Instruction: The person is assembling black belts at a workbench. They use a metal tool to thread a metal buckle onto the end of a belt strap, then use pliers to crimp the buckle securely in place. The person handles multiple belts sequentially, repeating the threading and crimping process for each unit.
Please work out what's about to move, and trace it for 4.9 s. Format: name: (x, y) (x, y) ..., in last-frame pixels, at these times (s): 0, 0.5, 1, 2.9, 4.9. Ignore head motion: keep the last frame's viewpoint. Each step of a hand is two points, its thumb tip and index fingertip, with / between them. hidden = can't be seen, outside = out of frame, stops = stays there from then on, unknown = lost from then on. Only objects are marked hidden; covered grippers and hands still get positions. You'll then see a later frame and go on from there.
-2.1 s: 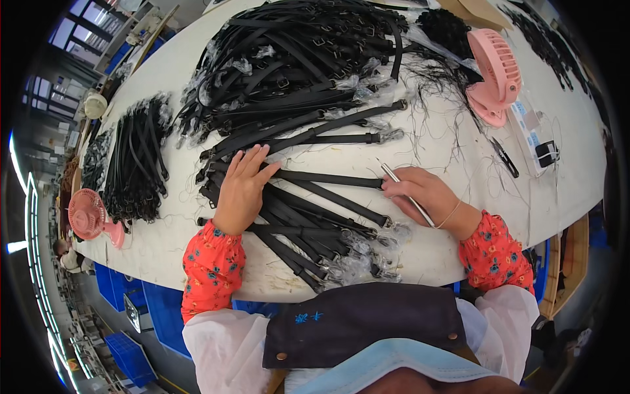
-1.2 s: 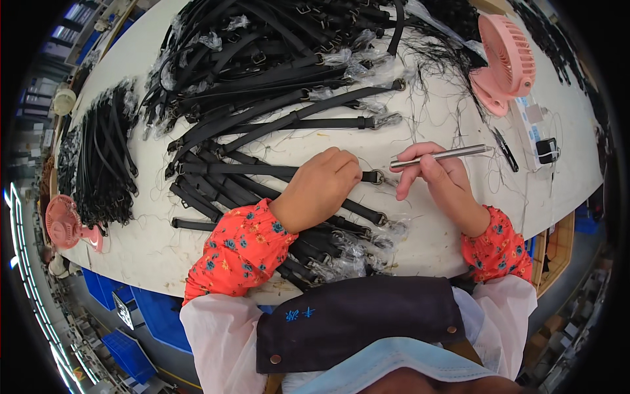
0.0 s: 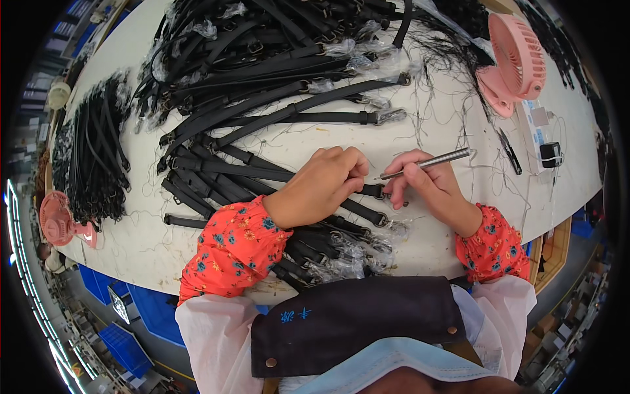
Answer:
silver pen-shaped metal tool: (426, 164) (431, 165) (426, 161) (421, 161) (409, 191)
left hand: (359, 188)/(358, 174) (354, 197)/(362, 186) (361, 185)/(363, 179) (363, 181)/(364, 177) (338, 134)/(339, 132)
right hand: (408, 166)/(388, 173) (413, 165)/(393, 171) (411, 160)/(392, 172) (404, 163)/(387, 180) (381, 197)/(367, 184)

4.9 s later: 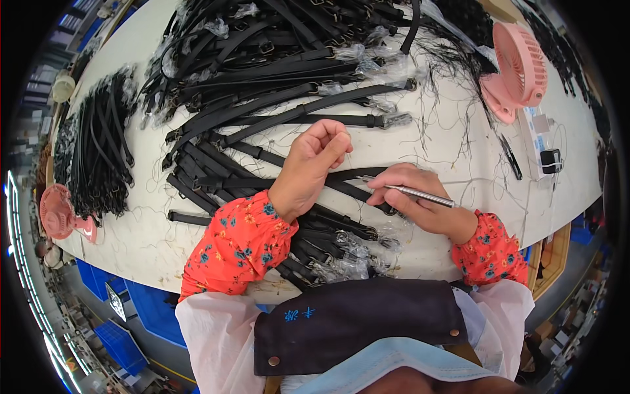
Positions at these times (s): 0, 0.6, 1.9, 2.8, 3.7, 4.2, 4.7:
silver pen-shaped metal tool: (413, 193) (417, 189) (407, 182) (415, 179) (423, 173) stops
left hand: (345, 136)/(346, 135) (352, 149)/(344, 134) (335, 144)/(336, 145) (344, 166)/(351, 156) (359, 170)/(357, 169) stops
right hand: (386, 198)/(373, 186) (391, 193)/(381, 179) (398, 181)/(387, 169) (398, 175)/(391, 165) (402, 177)/(385, 182) stops

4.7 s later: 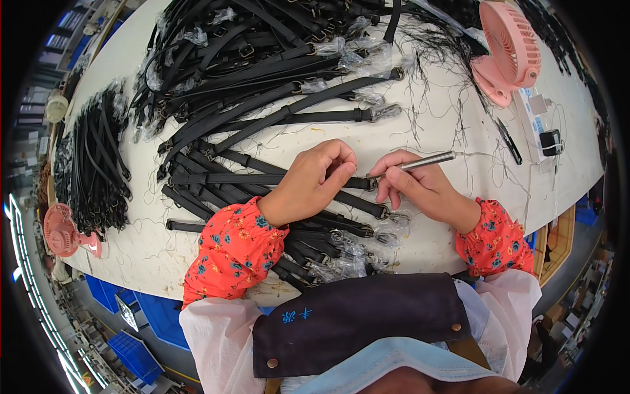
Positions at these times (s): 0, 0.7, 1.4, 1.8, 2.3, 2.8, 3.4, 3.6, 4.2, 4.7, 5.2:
silver pen-shaped metal tool: (413, 164) (412, 179) (432, 151) (440, 151) (415, 151) (438, 141) (412, 162) stops
black strap with metal clasps: (298, 105) (298, 105) (319, 190) (301, 138) (275, 146) (276, 149) stops
left hand: (350, 167)/(349, 168) (327, 170)/(334, 154) (325, 204)/(334, 180) (238, 131)/(242, 126) (344, 186)/(354, 164) (357, 183)/(360, 178) (351, 168)/(348, 167) (353, 168)/(350, 168) (352, 169)/(350, 168) (348, 161)/(346, 162) (347, 171)/(349, 166)
right hand: (389, 170)/(373, 175) (389, 181)/(374, 171) (412, 143)/(413, 136) (415, 149)/(421, 140) (397, 147)/(399, 137) (421, 142)/(392, 137) (386, 167)/(371, 178) (384, 167)/(369, 178) unknown

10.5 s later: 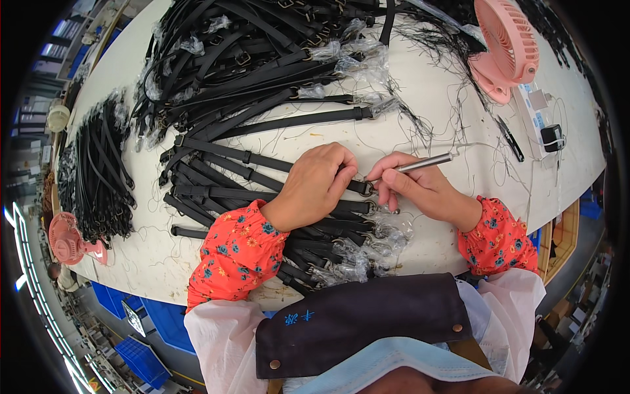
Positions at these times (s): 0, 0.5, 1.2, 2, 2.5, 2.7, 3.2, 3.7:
silver pen-shaped metal tool: (409, 167) (423, 165) (404, 170) (402, 175) (417, 169) (419, 158) stops
black strap with metal clasps: (273, 163) (269, 180) stops
black strap with metal clasps: (291, 121) (291, 121) (279, 156) stops
left hand: (351, 169)/(347, 167) (326, 151)/(326, 140) (339, 175)/(347, 156) (326, 178)/(338, 152) (354, 177)/(356, 172) (347, 175)/(348, 171) (348, 187)/(347, 180) (349, 188)/(347, 182)
right hand: (387, 172)/(371, 180) (400, 167)/(381, 163) (388, 168)/(382, 155) (381, 184)/(380, 168) (396, 168)/(388, 156) (398, 166)/(382, 169) (391, 167)/(377, 173) (391, 167)/(376, 173)

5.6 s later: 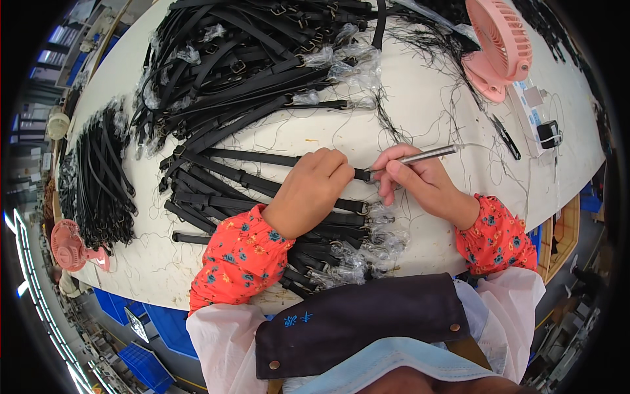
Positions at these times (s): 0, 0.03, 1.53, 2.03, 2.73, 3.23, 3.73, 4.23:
left hand: (344, 180)/(349, 173) (345, 180)/(348, 174) (339, 169)/(341, 153) (347, 187)/(346, 175) (351, 176)/(349, 172) (353, 175)/(351, 171) (350, 186)/(346, 183) (352, 189)/(348, 186)
right hand: (391, 165)/(375, 169) (390, 165)/(375, 168) (393, 165)/(376, 170) (402, 152)/(383, 149) (393, 160)/(377, 172) (389, 164)/(373, 177) (391, 160)/(375, 170) unknown

